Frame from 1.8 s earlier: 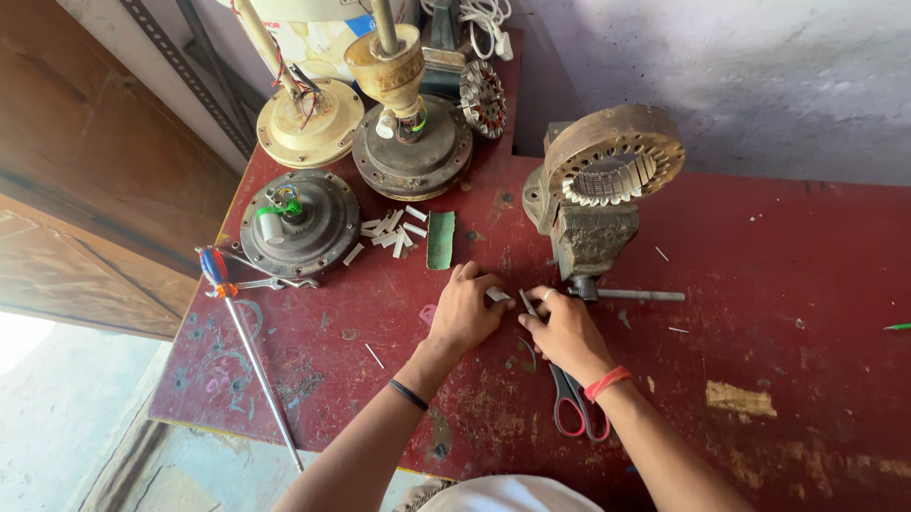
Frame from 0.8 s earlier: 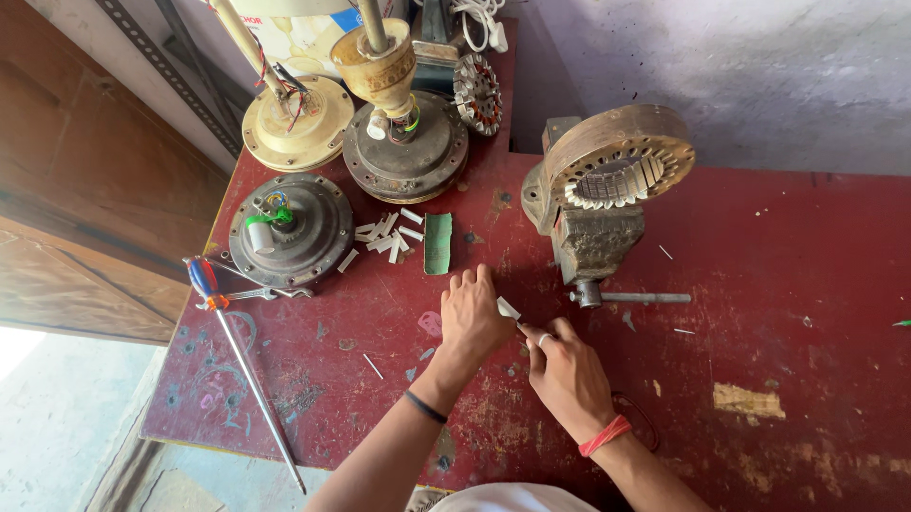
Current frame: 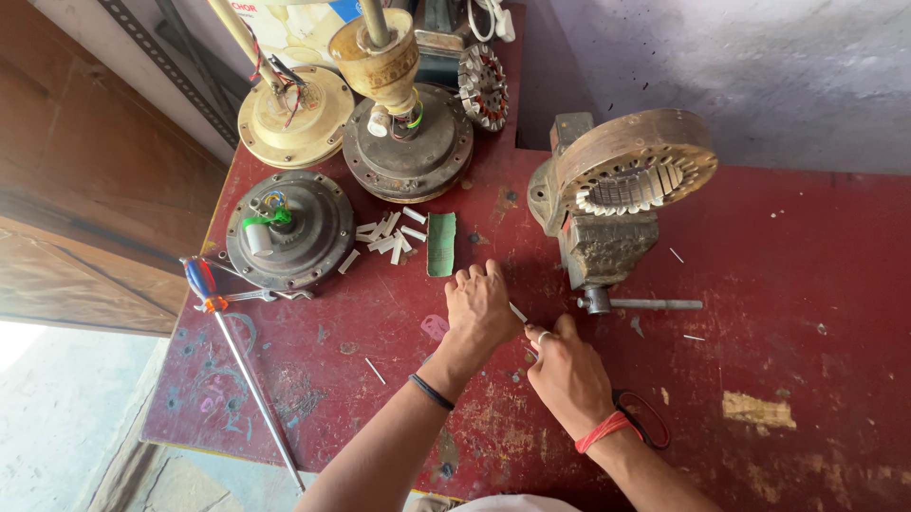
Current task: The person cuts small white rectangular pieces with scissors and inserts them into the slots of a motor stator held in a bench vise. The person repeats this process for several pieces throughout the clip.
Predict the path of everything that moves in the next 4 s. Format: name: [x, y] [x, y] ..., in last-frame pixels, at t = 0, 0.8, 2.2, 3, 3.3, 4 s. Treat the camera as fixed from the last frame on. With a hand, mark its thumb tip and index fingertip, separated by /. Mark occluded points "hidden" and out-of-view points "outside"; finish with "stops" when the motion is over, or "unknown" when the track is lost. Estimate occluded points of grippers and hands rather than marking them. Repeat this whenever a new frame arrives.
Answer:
scissors with red and black handles: [598, 387] [602, 384] [605, 420] [634, 388] [627, 387] [607, 384]
small white insulation paper piece: [515, 311] [517, 307] [499, 313] [502, 317] [509, 323] [505, 332]
left hand: [519, 327]/[487, 276] [523, 323]/[488, 273] [546, 342]/[545, 334] [496, 324]/[513, 300] [487, 326]/[512, 318] [508, 328]/[482, 306]
right hand: [548, 353]/[535, 329] [547, 347]/[536, 326] [557, 370]/[556, 367] [574, 364]/[573, 346] [558, 366]/[555, 343] [534, 352]/[529, 341]

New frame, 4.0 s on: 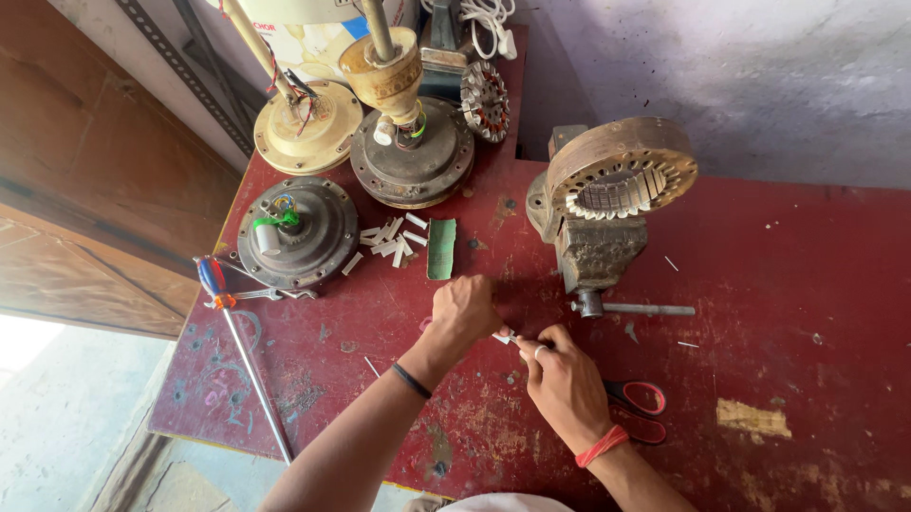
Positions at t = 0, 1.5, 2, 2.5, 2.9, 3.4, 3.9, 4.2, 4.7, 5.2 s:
scissors with red and black handles: [601, 388] [606, 393] [600, 387] [599, 374] [600, 386] [618, 375] [605, 361] [602, 354] [601, 356] [603, 377]
left hand: [506, 332]/[482, 310] [511, 335]/[488, 310] [503, 334]/[483, 286] [511, 333]/[489, 287] [506, 338]/[495, 313] [513, 342]/[516, 308] stops
right hand: [530, 355]/[525, 344] [537, 350]/[539, 340] [533, 346]/[536, 344] [538, 336]/[540, 339] [541, 335]/[542, 332] [547, 336]/[538, 327] [553, 347]/[536, 318] [552, 342]/[534, 315] [543, 341]/[533, 324] [548, 368]/[533, 343]

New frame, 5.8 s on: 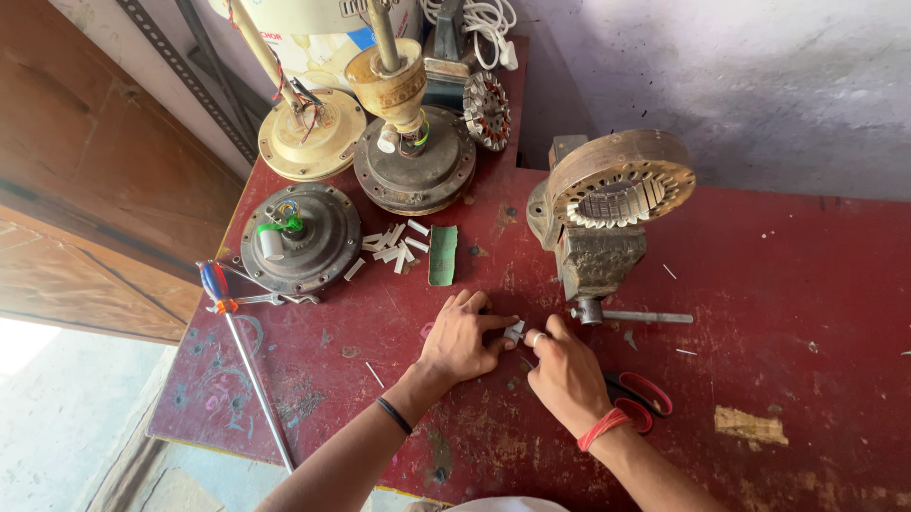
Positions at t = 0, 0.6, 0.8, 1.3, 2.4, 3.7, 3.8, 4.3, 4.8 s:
scissors with red and black handles: [604, 381] [654, 414] [664, 412] [654, 412] stops
small white insulation paper piece: [514, 331] [509, 328] [493, 326] [548, 302] [574, 289] [652, 218] stops
left hand: [509, 346]/[516, 321] [517, 349]/[510, 308] [508, 335]/[494, 317] [552, 300]/[567, 321] [584, 291]/[586, 284] [506, 305]/[500, 302] stops
right hand: [549, 367]/[535, 342] [595, 381]/[589, 367] [605, 376]/[601, 361] [564, 338]/[569, 305] [593, 306]/[589, 287] [652, 228]/[654, 220] stops

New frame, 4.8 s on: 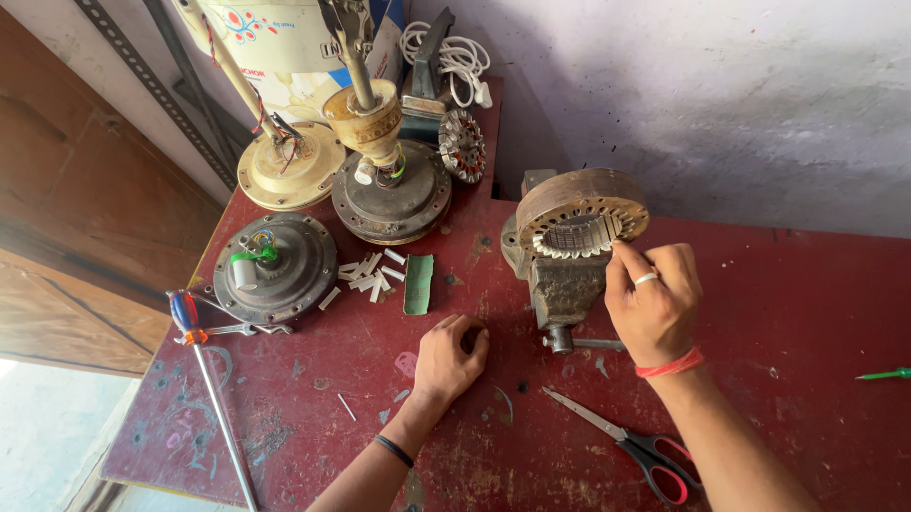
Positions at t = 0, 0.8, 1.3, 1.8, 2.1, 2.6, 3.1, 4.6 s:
right hand: [617, 255]/[616, 243] [609, 254]/[610, 248] [611, 268]/[614, 243] [614, 257]/[620, 240] [623, 253]/[640, 237] [617, 242]/[650, 186] [614, 246]/[631, 192] [646, 282]/[663, 257]

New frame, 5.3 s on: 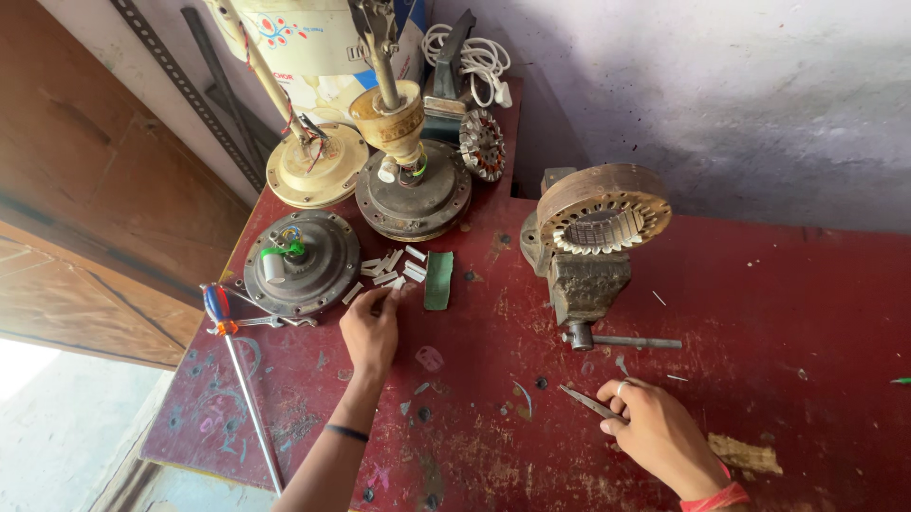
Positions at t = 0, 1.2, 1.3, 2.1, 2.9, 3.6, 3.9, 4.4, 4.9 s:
scissors with red and black handles: [632, 430] [642, 434] [642, 434] [612, 402] [618, 400] [605, 412] [604, 416] [631, 405] [627, 394]
small white insulation paper piece: [397, 284] [498, 354] [500, 355] [514, 353] [514, 353] [523, 355] stops
left hand: [393, 290]/[390, 288] [485, 349]/[492, 341] [493, 349]/[491, 340] [506, 347]/[507, 341] [514, 345]/[498, 332] [532, 344]/[512, 320] [532, 348]/[512, 319] [517, 377]/[517, 353] [532, 408]/[525, 352]
right hand: [606, 425]/[604, 406] [513, 356]/[513, 334] [528, 374]/[528, 350] [557, 376]/[549, 363] [565, 385]/[549, 357] [567, 393]/[546, 350] [569, 403]/[546, 360] [562, 381]/[561, 361] [569, 380]/[556, 358]

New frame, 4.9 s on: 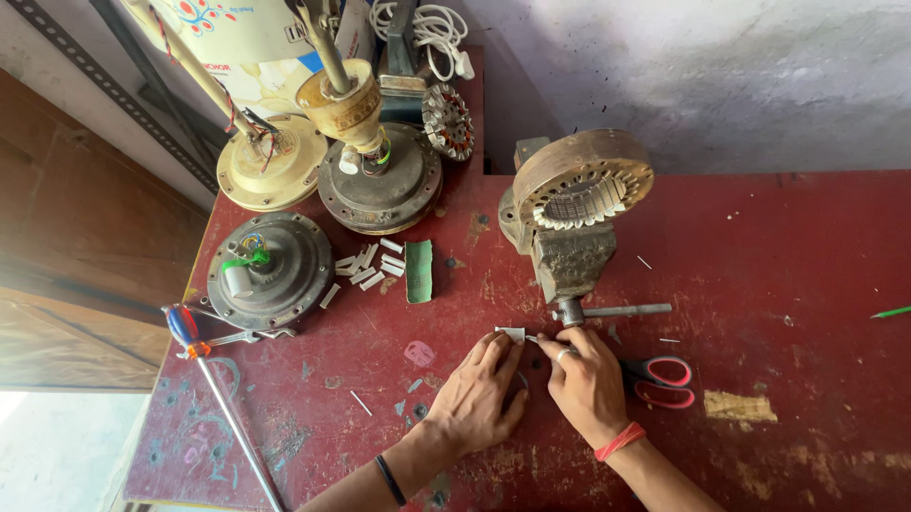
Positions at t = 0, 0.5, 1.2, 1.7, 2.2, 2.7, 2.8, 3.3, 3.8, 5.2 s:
scissors with red and black handles: [621, 367] [618, 366] [614, 380] [627, 387] [613, 368] [605, 371] [604, 374] [603, 385] [600, 391] [612, 386]
left hand: [526, 393]/[514, 337] [528, 399]/[515, 337] [539, 394]/[525, 334] [526, 354]/[494, 322] [502, 350]/[512, 318] [510, 351]/[518, 327] [507, 350]/[519, 327] [505, 352]/[517, 327] [501, 352]/[518, 334] [486, 332]/[473, 311]
right hand: [561, 359]/[545, 339] [559, 358]/[545, 336] [557, 355]/[550, 336] [561, 352]/[554, 333] [553, 354]/[540, 341] [546, 361]/[534, 328] [545, 364]/[532, 329] [547, 376]/[531, 349] [543, 372]/[532, 345] [539, 352]/[537, 342]

